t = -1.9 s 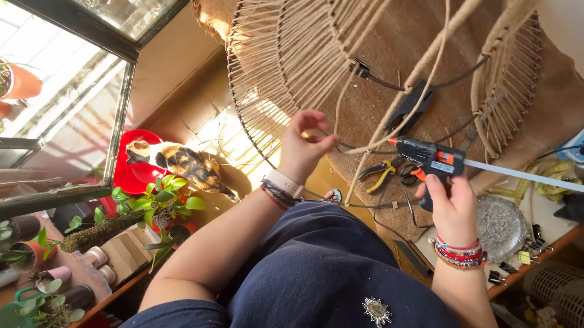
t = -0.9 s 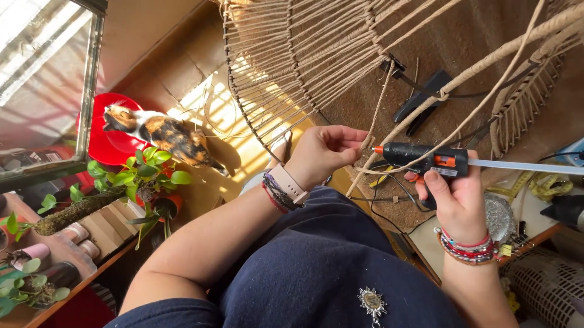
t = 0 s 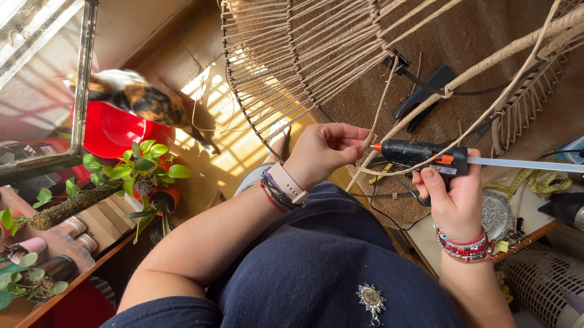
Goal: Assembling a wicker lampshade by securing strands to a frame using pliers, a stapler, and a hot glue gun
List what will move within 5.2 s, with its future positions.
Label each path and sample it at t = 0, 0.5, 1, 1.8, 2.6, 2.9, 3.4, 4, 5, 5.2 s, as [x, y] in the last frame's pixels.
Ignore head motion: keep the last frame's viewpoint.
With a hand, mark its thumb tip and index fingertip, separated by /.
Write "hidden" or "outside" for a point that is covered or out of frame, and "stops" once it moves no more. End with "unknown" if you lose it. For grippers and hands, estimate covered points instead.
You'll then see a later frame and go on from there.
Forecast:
black and orange hot glue gun: [424, 157] [428, 151] [430, 148] [481, 225] [439, 158] [438, 165] [445, 161] [436, 169] [493, 210] [496, 233]
long tan wicker strand: [363, 169] [365, 169] [365, 168] [370, 135] [380, 165] [379, 166] [380, 168] [378, 166] [377, 117] [377, 127]
left hand: [361, 152]/[371, 135] [367, 151]/[371, 136] [367, 152]/[371, 138] [365, 141]/[366, 124] [384, 150]/[382, 131] [382, 150]/[381, 133] [383, 152]/[381, 135] [381, 151]/[379, 132] [370, 144]/[373, 127] [369, 141]/[372, 129]
right hand: [427, 168]/[445, 164] [430, 162]/[450, 161] [431, 159]/[447, 156] [473, 223]/[465, 228] [434, 173]/[451, 163] [435, 179]/[451, 172] [439, 173]/[454, 169] [433, 183]/[449, 179] [487, 217]/[487, 222] [487, 234]/[485, 241]

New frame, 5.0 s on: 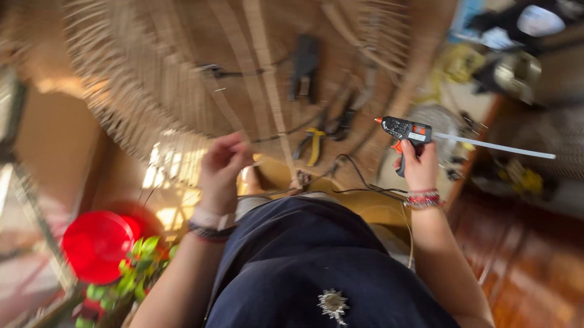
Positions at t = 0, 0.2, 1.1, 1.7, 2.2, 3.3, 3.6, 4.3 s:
black and orange hot glue gun: [407, 131] [438, 144] [424, 145] stops
long tan wicker strand: [237, 126] [244, 133] [246, 154] [251, 170] [246, 169] [233, 179] [247, 178] outside
left hand: [246, 150]/[242, 135] [247, 148]/[240, 138] [251, 152]/[243, 142] [243, 141]/[258, 134] [236, 141]/[248, 140] [200, 136]/[233, 128] [231, 138]/[226, 169] [117, 66]/[133, 61]
right hand: [407, 140]/[413, 144] [434, 150]/[439, 157] [257, 177]/[252, 168] [270, 179]/[263, 182] [272, 175]/[263, 182] [255, 179]/[250, 187] [244, 177]/[240, 187] [194, 6]/[189, 6]

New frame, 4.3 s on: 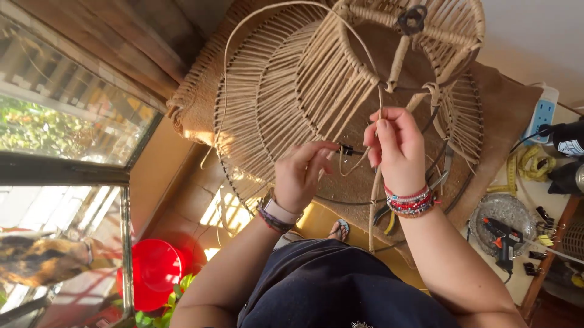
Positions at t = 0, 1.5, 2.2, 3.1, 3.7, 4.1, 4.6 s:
long tan wicker strand: [379, 114] [396, 41] [318, 37] [384, 34] [346, 146] [335, 157] [379, 92]
black binder clip: [347, 150] [346, 153] [422, 143] [429, 120] stops
left hand: [329, 149]/[338, 147] [397, 67]/[384, 66] [399, 59]/[390, 67] [399, 64]/[392, 69] [323, 192]/[324, 196] [337, 160]/[343, 177] [388, 54]/[361, 67]
right hand: [382, 120]/[375, 118] [345, 158]/[344, 160] [425, 152]/[419, 155] [441, 133]/[447, 120] [372, 137]/[364, 127] [365, 120]/[359, 130] [367, 114]/[363, 111]

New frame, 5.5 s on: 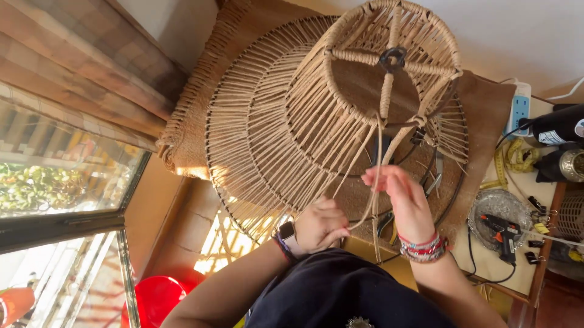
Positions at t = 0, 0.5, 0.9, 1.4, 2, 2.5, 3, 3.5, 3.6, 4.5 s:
long tan wicker strand: [370, 208] [358, 216] [382, 192] [354, 201] [359, 197] [357, 229] [348, 200] [390, 198] [408, 233] [370, 210]
left hand: [350, 233]/[342, 234] [347, 206]/[340, 189] [349, 222]/[337, 205] [346, 236]/[331, 218] [348, 205]/[336, 212] [350, 243]/[351, 218] [346, 214]/[335, 241] [316, 248]/[325, 238] [328, 230]/[346, 221] [357, 232]/[373, 263]
right hand: [391, 178]/[369, 171] [357, 233]/[361, 237] [393, 204]/[364, 189] [346, 243]/[340, 243] [398, 170]/[371, 157] [350, 247]/[343, 259] [399, 121]/[381, 134] outside/[564, 145] [497, 167]/[487, 178] [380, 247]/[374, 267]

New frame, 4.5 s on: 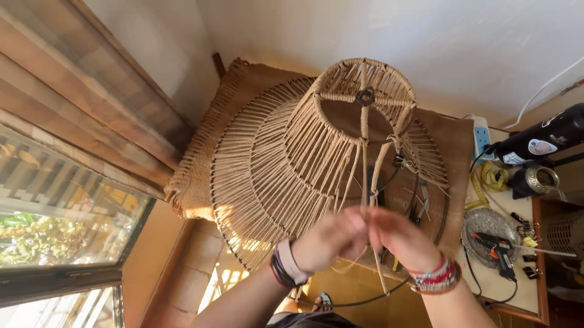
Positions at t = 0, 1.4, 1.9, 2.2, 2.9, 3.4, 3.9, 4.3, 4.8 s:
long tan wicker strand: [364, 200] [356, 220] [359, 164] [367, 171] [384, 174] [365, 231] [374, 232] [346, 203] [374, 215]
left hand: [356, 218]/[373, 248] [319, 263]/[315, 278] [370, 171]/[375, 188] [370, 186]/[370, 187] [384, 223]/[393, 216] [349, 250]/[350, 226] [316, 255]/[323, 257] [321, 244]/[324, 253] [343, 178]/[333, 185]
right hand: [376, 227]/[375, 250] [423, 145]/[398, 156] [371, 172]/[357, 182] [388, 139]/[368, 144] [384, 199]/[373, 219] [371, 197]/[366, 213] [394, 169]/[389, 184] [388, 130]/[394, 152] [387, 144]/[385, 167]

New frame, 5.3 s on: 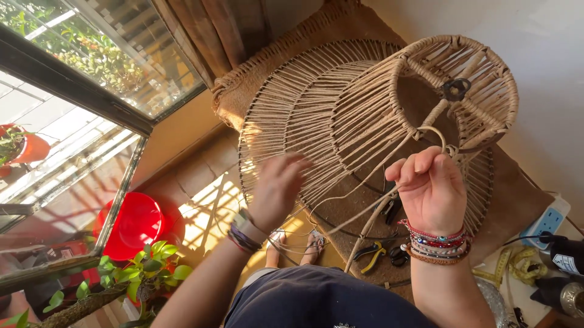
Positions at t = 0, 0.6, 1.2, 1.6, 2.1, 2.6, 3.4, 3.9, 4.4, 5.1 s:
long tan wicker strand: [356, 217] [366, 224] [357, 208] [364, 224] [340, 215] [338, 223] [327, 222] [355, 206] [335, 204] [360, 174]
left hand: [306, 177]/[313, 167] [298, 202]/[300, 205] [273, 152]/[290, 174] [330, 229]/[357, 215] [234, 156]/[248, 170] [203, 163]/[201, 153] [205, 163]/[208, 179] [345, 218]/[325, 230] [314, 211]/[322, 185] [275, 204]/[272, 214]
right hand: [444, 157]/[422, 170] [457, 166]/[423, 196] [438, 177]/[416, 200] [430, 177]/[409, 197] [424, 180]/[403, 199] [418, 179]/[398, 195] [386, 179]/[371, 197] [389, 176]/[377, 191] [386, 169]/[376, 187] [430, 147]/[412, 178]

